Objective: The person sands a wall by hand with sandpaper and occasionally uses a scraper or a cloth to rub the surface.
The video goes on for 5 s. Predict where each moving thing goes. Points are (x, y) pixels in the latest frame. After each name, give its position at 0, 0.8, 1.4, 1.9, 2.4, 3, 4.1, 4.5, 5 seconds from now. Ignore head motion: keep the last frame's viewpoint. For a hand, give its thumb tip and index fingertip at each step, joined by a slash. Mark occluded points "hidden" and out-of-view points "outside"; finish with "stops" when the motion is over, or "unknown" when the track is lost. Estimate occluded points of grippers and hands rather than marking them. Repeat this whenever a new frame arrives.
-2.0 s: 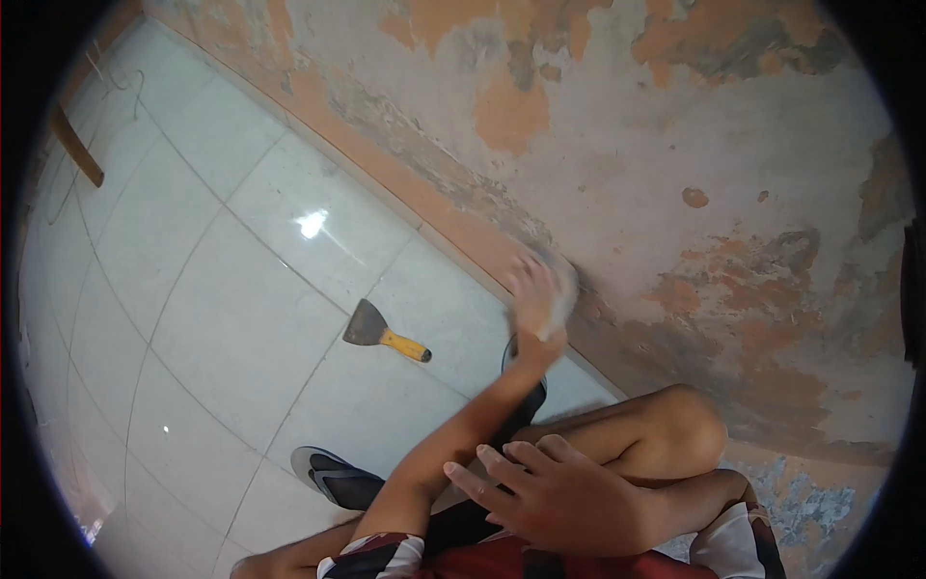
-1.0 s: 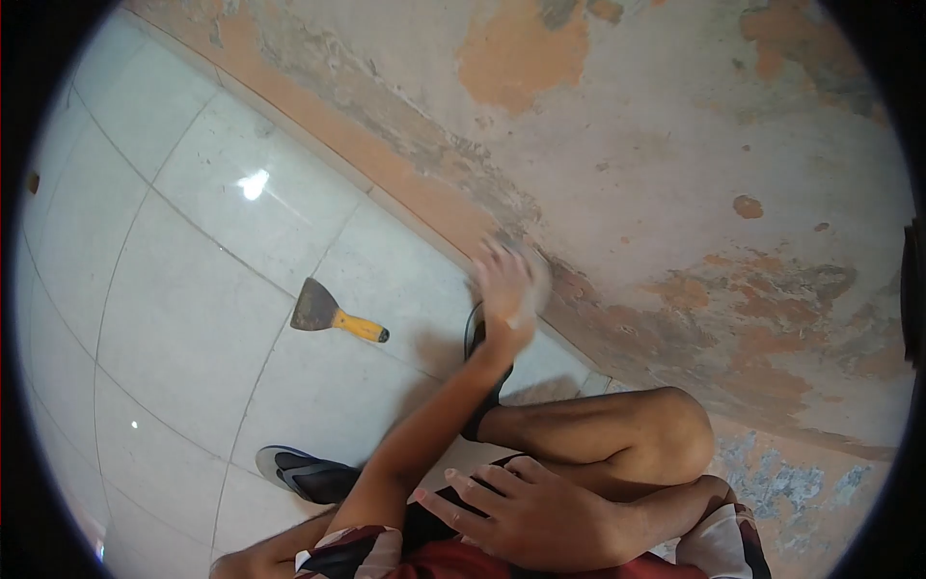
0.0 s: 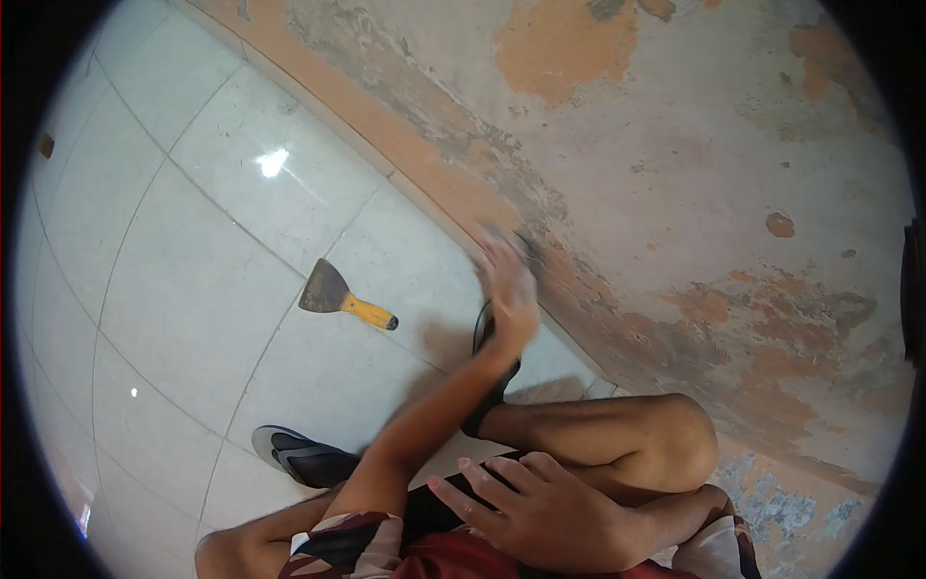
folded sandpaper sheet: (511, 258) (450, 211) (460, 215) (444, 195) (310, 110) (332, 47) (348, 10) (314, 23) (302, 68)
left hand: (545, 292)/(527, 259) (474, 217)/(441, 193) (469, 226)/(440, 196) (465, 209)/(441, 175) (327, 105)/(334, 95) (347, 61)/(350, 60) (371, 29)/(368, 24) (349, 39)/(300, 6) (308, 83)/(290, 52)
right hand: (485, 523)/(441, 481) (484, 531)/(450, 489) (478, 533)/(437, 484) (482, 527)/(438, 477) (483, 522)/(440, 471) (481, 524)/(438, 478) (485, 531)/(442, 488) (491, 545)/(444, 504) (523, 530)/(486, 489)

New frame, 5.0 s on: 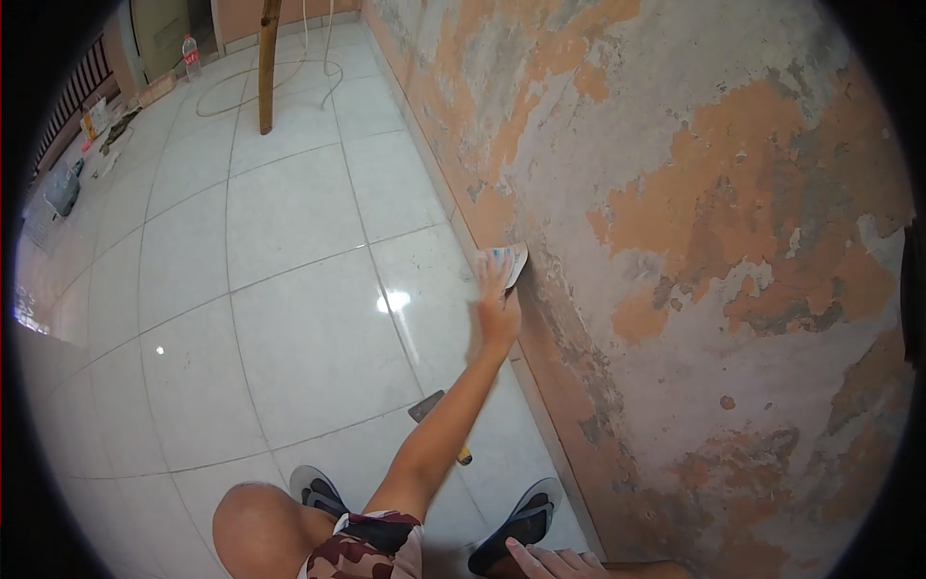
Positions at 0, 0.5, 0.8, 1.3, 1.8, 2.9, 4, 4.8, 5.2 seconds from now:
folded sandpaper sheet: (506, 266) (503, 260) (547, 284) (524, 284) (538, 281) (593, 325) (525, 326) (537, 284) (490, 263)
left hand: (506, 278)/(504, 253) (517, 269)/(516, 269) (561, 300)/(551, 275) (526, 297)/(525, 289) (542, 313)/(538, 293) (580, 333)/(577, 316) (565, 353)/(566, 325) (545, 302)/(540, 283) (501, 272)/(508, 289)
right hand: outside/(522, 542) outside/(517, 544) outside/(504, 547) outside/(499, 548) outside/(497, 552) outside/(480, 540) outside/(481, 530) outside/(489, 550) outside/(499, 549)

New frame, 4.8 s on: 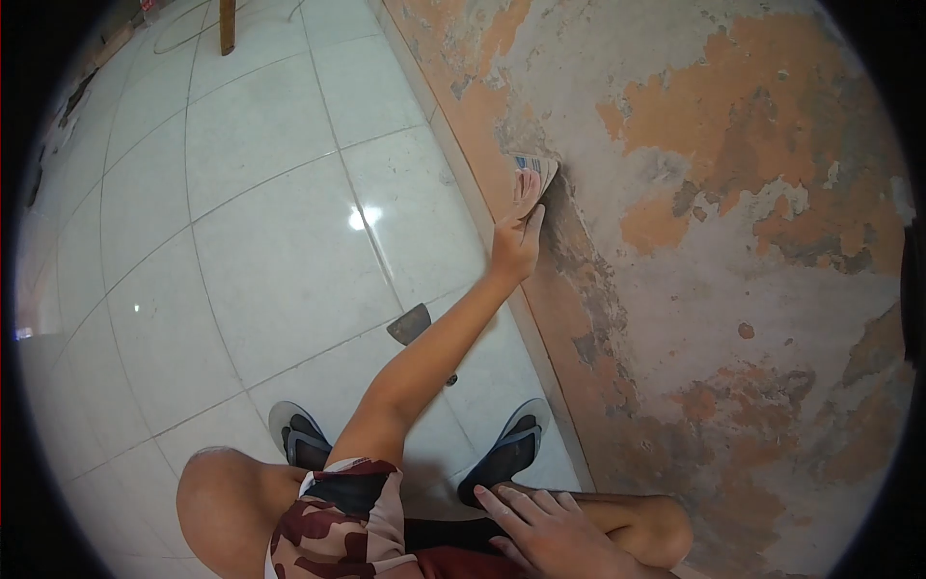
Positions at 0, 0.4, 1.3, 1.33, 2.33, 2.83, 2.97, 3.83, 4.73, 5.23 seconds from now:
folded sandpaper sheet: (534, 182) (476, 163) (476, 135) (473, 136) (595, 288) (493, 191) (572, 209) (471, 165) (465, 136) (506, 130)
left hand: (543, 202)/(537, 183) (489, 172)/(496, 192) (501, 141)/(504, 170) (502, 147)/(506, 171) (578, 290)/(580, 262) (531, 212)/(518, 201) (557, 232)/(555, 210) (503, 185)/(506, 203) (489, 147)/(486, 157) (508, 147)/(507, 172)
right hand: (507, 543)/(491, 492) (518, 541)/(502, 490) (521, 527)/(503, 479) (519, 528)/(502, 479) (516, 523)/(502, 469) (535, 519)/(523, 463) (533, 523)/(518, 468) (514, 525)/(499, 470) (499, 524)/(485, 466) (494, 514)/(478, 453)

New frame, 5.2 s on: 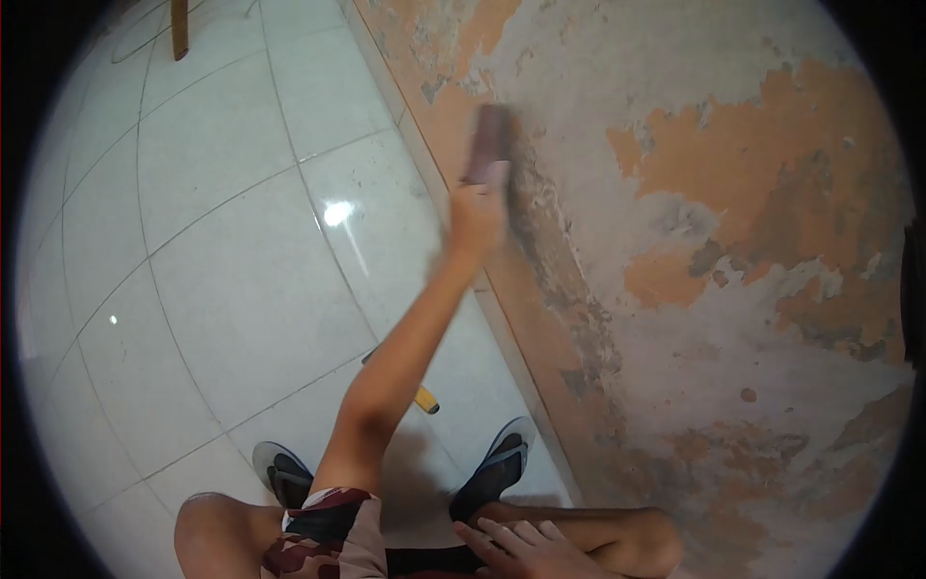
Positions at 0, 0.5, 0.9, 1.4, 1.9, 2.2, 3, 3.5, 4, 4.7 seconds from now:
folded sandpaper sheet: (488, 142) (579, 145) (566, 162) (573, 270) (485, 250) (568, 328) (566, 349) (523, 305) (569, 343) (572, 333)
left hand: (490, 164)/(489, 190) (561, 178)/(556, 182) (516, 183)/(509, 209) (555, 257)/(553, 231) (528, 272)/(517, 263) (562, 339)/(563, 313) (566, 360)/(572, 335) (543, 337)/(547, 315) (567, 366)/(571, 331) (550, 353)/(562, 334)
right hand: (490, 570)/(470, 521) outside/(470, 533) outside/(470, 541) outside/(473, 547) outside/(478, 559) outside/(484, 558) outside/(488, 575) outside/(494, 563) outside/(504, 557) (522, 569)/(514, 523)

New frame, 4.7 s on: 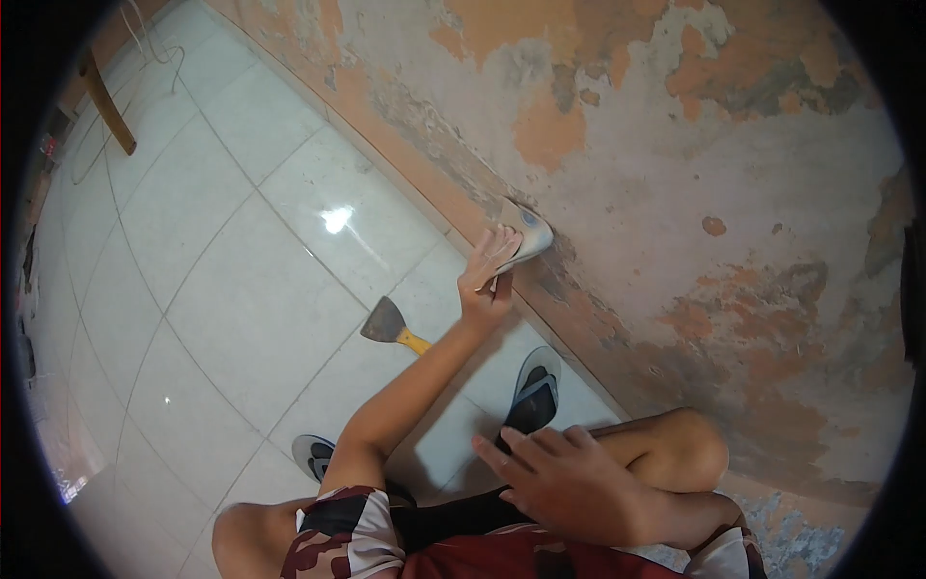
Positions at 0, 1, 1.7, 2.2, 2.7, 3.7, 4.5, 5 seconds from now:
folded sandpaper sheet: (524, 236) (414, 325) (325, 135) (529, 548) (654, 395) (647, 356) (633, 348) (593, 291)
left hand: (510, 263)/(512, 241) (203, 249)/(197, 229) (200, 248)/(191, 225) (221, 251)/(218, 224) (310, 220)/(307, 190) stops
right hand: (517, 500)/(485, 443) (425, 375)/(413, 304) (372, 157)/(369, 162) (536, 578)/(549, 540) (617, 410)/(671, 403) (605, 344)/(640, 363) (595, 346)/(630, 361) (576, 321)/(616, 324)

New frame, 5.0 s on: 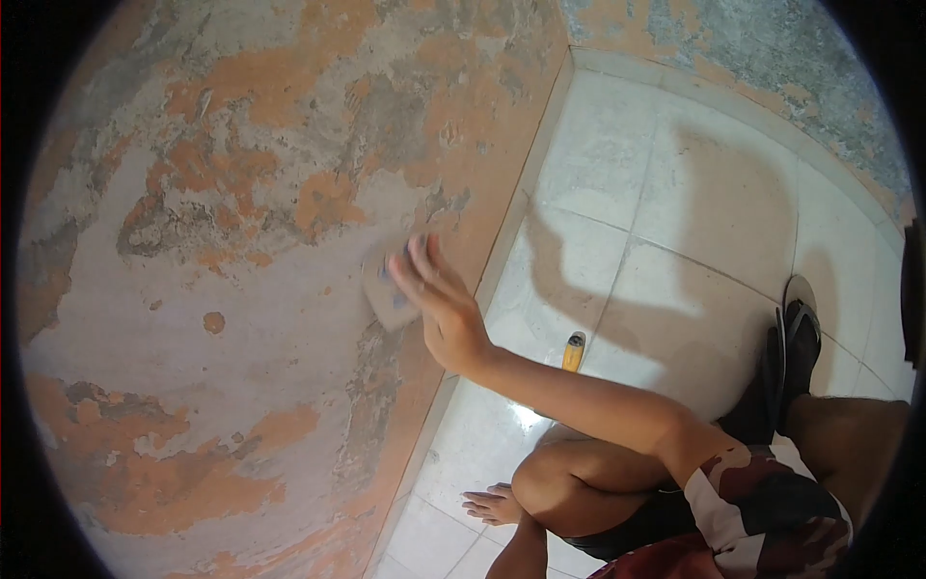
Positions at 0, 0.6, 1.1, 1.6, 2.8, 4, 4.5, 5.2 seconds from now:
folded sandpaper sheet: (392, 287) (494, 187) (416, 221) (418, 259) (468, 270) (428, 307) (386, 403) (409, 317)
right hand: (438, 274)/(409, 240) (480, 240)/(473, 204) (457, 239)/(442, 205) (443, 255)/(419, 225) (464, 306)/(449, 272) (449, 348)/(432, 339) (437, 391)/(424, 396) (449, 333)/(430, 307)

